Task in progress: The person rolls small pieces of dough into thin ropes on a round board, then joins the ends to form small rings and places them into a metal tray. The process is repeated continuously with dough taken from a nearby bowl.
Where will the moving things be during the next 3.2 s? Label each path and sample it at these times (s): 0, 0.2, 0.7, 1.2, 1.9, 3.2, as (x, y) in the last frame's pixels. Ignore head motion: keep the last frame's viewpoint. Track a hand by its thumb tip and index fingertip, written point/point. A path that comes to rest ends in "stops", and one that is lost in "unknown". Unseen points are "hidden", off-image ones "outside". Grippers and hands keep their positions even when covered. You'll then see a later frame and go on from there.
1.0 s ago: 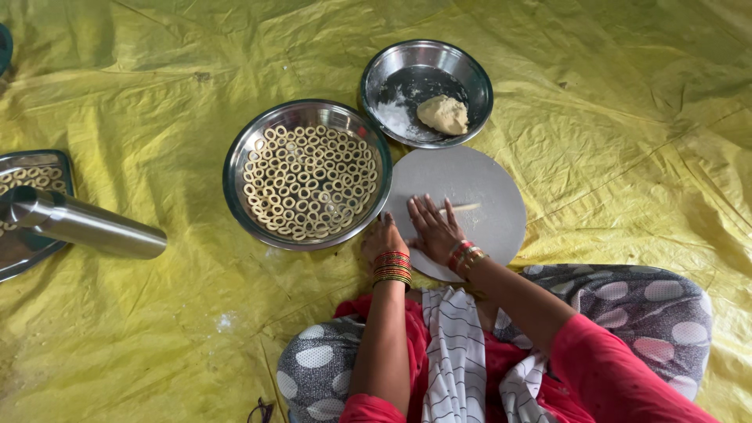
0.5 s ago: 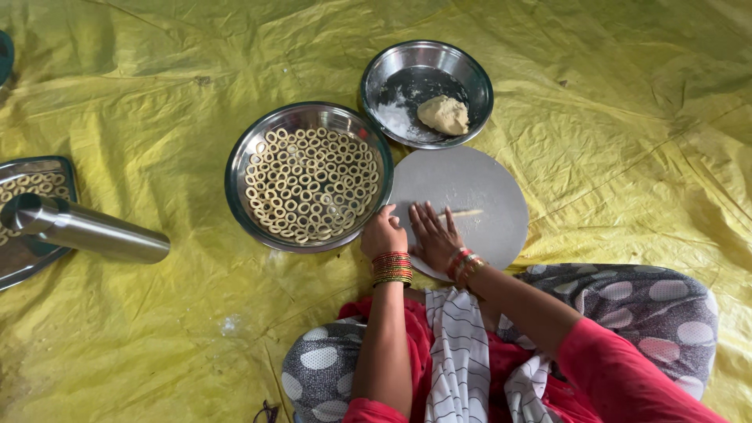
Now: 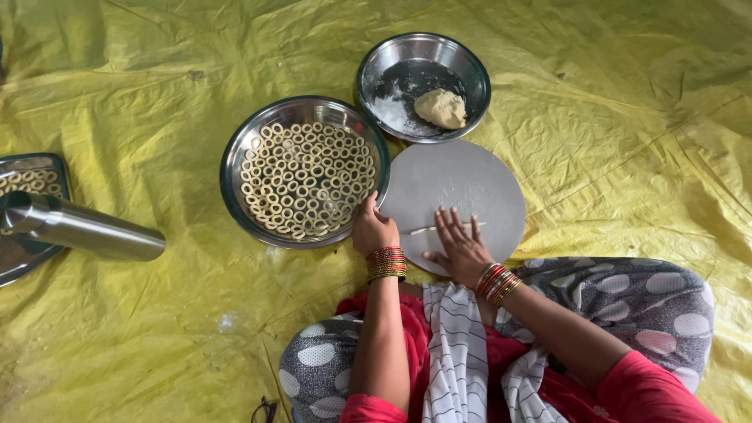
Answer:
thin dough rope: (448, 227) (447, 225) (443, 224) (448, 244) (438, 224) (443, 224)
left hand: (374, 210)/(374, 192) (372, 209)/(372, 191) (389, 215)/(389, 203) (435, 241)/(434, 231) (438, 220)/(439, 207) (403, 229)/(406, 216)
right hand: (422, 254)/(437, 211) (420, 270)/(429, 225) (404, 263)/(408, 223) (462, 244)/(461, 232) (449, 220)/(445, 218) (463, 225)/(454, 211)

